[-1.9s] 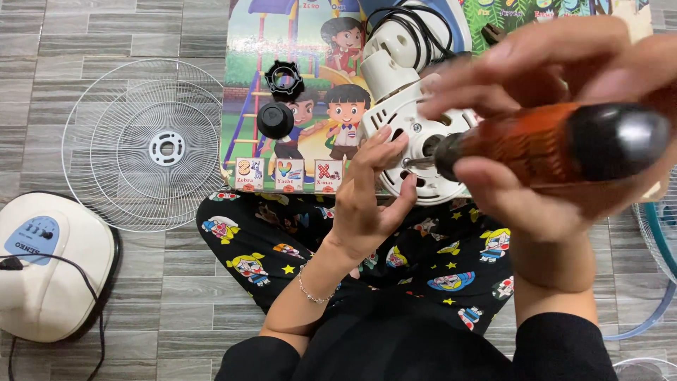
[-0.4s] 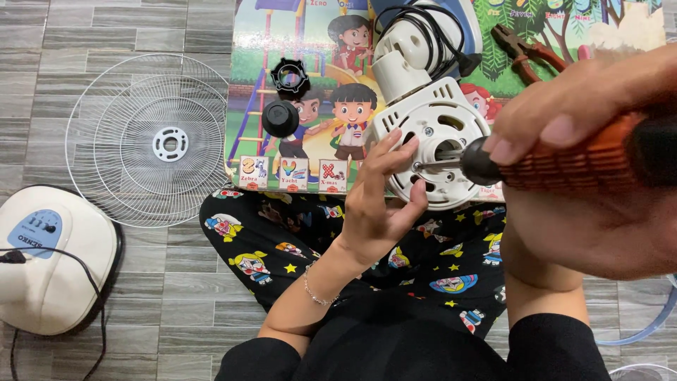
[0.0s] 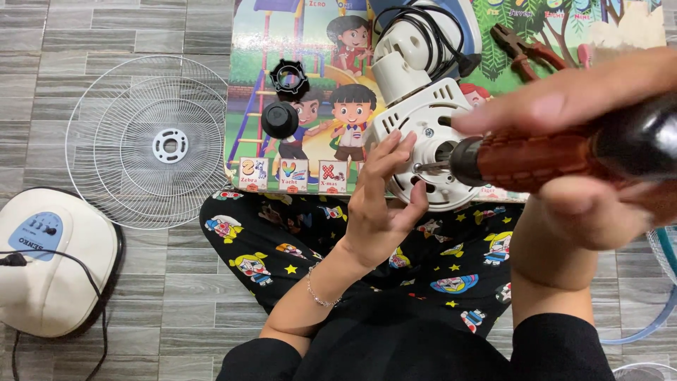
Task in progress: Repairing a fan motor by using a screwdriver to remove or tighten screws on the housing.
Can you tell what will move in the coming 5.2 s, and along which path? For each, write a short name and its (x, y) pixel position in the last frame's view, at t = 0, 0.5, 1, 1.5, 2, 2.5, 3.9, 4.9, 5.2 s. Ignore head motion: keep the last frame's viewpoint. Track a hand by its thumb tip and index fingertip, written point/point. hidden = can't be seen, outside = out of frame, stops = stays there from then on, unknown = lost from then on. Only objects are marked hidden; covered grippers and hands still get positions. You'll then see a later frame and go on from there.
orange and black screwdriver: (545, 159) (540, 151) (559, 170) (536, 161) (524, 172) (536, 154) (543, 178) (606, 142) (582, 173)
small silver screw: (417, 167) (411, 170) (417, 168) (418, 165) (426, 169) (425, 168) (425, 168) (461, 174) (442, 173)
left hand: (421, 184)/(405, 155) (417, 183)/(403, 159) (413, 183)/(398, 159) (414, 183)/(398, 162) (416, 183)/(399, 163) (416, 182)/(402, 164) (414, 183)/(403, 162) (416, 184)/(365, 115) (414, 185)/(365, 114)
right hand: (562, 180)/(528, 91) (583, 209)/(621, 106) (549, 185)/(656, 122) (475, 196)/(554, 110) (486, 223)/(588, 130) (512, 204)/(614, 116) (498, 207)/(616, 143) outside/(624, 86) (532, 188)/(659, 101)

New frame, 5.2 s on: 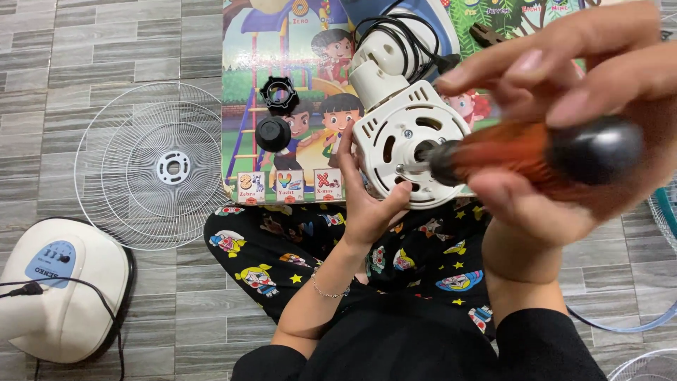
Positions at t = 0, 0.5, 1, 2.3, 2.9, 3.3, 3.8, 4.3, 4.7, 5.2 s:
orange and black screwdriver: (518, 157) (508, 136) (492, 187) (544, 188) (487, 174) (499, 211) (491, 198) (477, 159) (501, 157) (513, 160)
white fan motor housing on blue stand: (413, 143) (412, 142) (415, 142) (408, 132) (406, 134) (389, 129) (404, 136) (392, 54) (392, 121) (369, 122)
left hand: (404, 186)/(352, 123) (403, 190)/(352, 126) (407, 186)/(353, 123) (424, 186)/(356, 123) (404, 178)/(362, 115) (409, 186)/(361, 117) (408, 186)/(360, 119) (402, 183)/(361, 122) (408, 181)/(367, 119) (416, 193)/(360, 119)
right hand: (482, 175)/(568, 86) (535, 214)/(506, 94) (448, 245)/(523, 166) (542, 264)/(546, 240) (466, 197)/(499, 137) (456, 287)/(504, 243) (450, 212)/(536, 149) (430, 217)/(453, 193) (442, 129)/(551, 55) (509, 230)/(495, 224)

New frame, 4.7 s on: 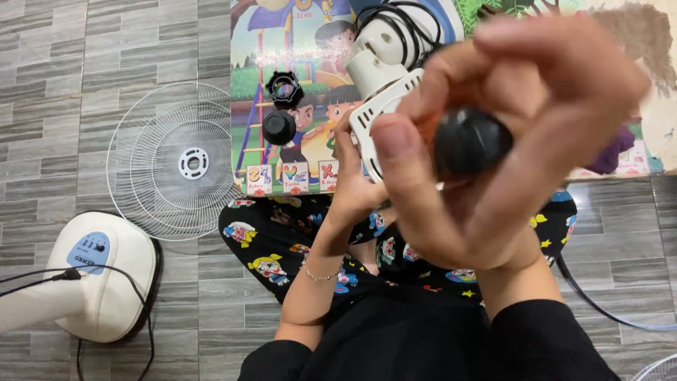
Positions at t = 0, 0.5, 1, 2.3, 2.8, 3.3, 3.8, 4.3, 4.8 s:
orange and black screwdriver: (450, 143) (448, 146) (440, 178) (505, 111) (439, 156) (486, 111) (468, 133) (532, 155) (473, 169)
white fan motor housing on blue stand: (383, 111) (360, 114) (387, 121) (384, 118) (402, 126) (394, 126) (394, 129) (393, 130) (398, 148)
left hand: (402, 172)/(358, 110) (410, 184)/(352, 110) (395, 171)/(351, 108) (397, 167)/(350, 107) (396, 169)/(350, 108) (401, 170)/(350, 107) (392, 172)/(346, 112) (386, 172)/(341, 113) (385, 190)/(343, 115)
right hand: (393, 116)/(486, 33) (446, 218)/(433, 212) (359, 201)/(376, 181) (464, 175)/(470, 141) (496, 66)/(513, 34) (453, 187)/(466, 162) (416, 111)/(470, 100) (478, 165)/(492, 114) (432, 166)/(450, 123)

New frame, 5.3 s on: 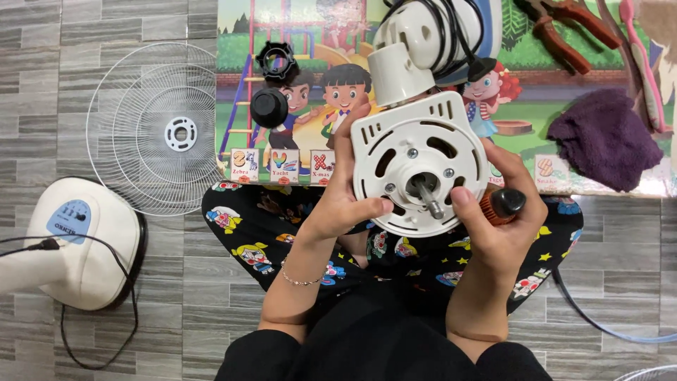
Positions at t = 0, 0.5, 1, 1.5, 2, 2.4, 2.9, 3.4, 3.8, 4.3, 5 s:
orange and black screwdriver: (499, 206) (494, 198) (488, 194) (484, 196) (485, 195) (484, 196) (486, 198) (492, 202) (516, 192) (506, 92) (493, 112)
white fan motor housing on blue stand: (417, 161) (416, 152) (410, 153) (406, 155) (406, 155) (406, 155) (406, 156) (411, 158) (424, 160) (428, 151) (423, 144)
left hand: (393, 208)/(369, 106) (262, 59)/(246, 29) (261, 54)/(246, 49) (264, 60)/(247, 49) (257, 59)/(252, 53) (247, 64)/(262, 59) (256, 61)/(256, 55) (277, 83)/(280, 72) (401, 211)/(401, 198) (429, 205)/(431, 195) (434, 204)/(447, 197)
right hand: (455, 189)/(489, 147) (457, 188)/(484, 139) (449, 184)/(475, 136) (446, 186)/(472, 135) (446, 186)/(472, 134) (445, 186)/(471, 136) (446, 188)/(473, 139) (452, 190)/(477, 141) (483, 178)/(499, 135) (478, 95)/(524, 61) (444, 213)/(449, 199)

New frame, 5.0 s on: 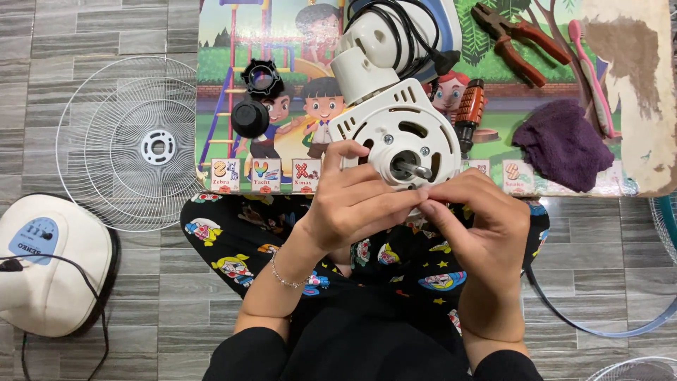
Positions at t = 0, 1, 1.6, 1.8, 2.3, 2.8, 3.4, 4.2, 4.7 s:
orange and black screwdriver: (469, 116) (469, 116) (469, 116) (469, 116) (469, 116) (469, 116) (655, 151) (645, 234) (624, 249)
small silver screw: hidden hidden hidden hidden hidden (408, 188) (410, 190) (414, 201) (412, 200)
left hand: (413, 199)/(424, 191) (344, 238)/(384, 203) (343, 238)/(384, 203) (347, 234)/(385, 203) (397, 203)/(405, 189) (408, 211)/(418, 193) (406, 221)/(413, 211) (395, 209)/(386, 211) (397, 210)/(387, 209)
right hand: (422, 207)/(426, 194) (418, 200)/(421, 189) (422, 190)/(431, 183) (418, 193)/(430, 186) (430, 189)/(438, 187) (464, 116)/(504, 96) (580, 103)/(590, 106) (674, 149)/outside (662, 174)/outside

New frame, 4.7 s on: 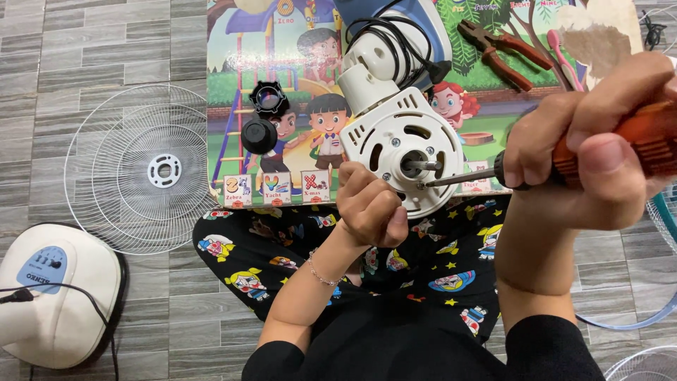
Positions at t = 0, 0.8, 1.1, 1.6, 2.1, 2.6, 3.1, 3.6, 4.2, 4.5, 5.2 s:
orange and black screwdriver: (577, 153) (566, 164) (562, 175) (573, 144) (586, 161) (547, 180) (540, 167) (547, 178) (556, 173) (540, 166) (500, 145)
right hand: (610, 139)/(634, 100) outside/(564, 133) (666, 196)/(620, 130) outside/(618, 67) (664, 199)/(660, 114) (587, 192)/(651, 102) (605, 184)/(624, 128) (596, 205)/(595, 179) (599, 270)/(579, 206) (514, 210)/(589, 102) (629, 186)/(531, 114)

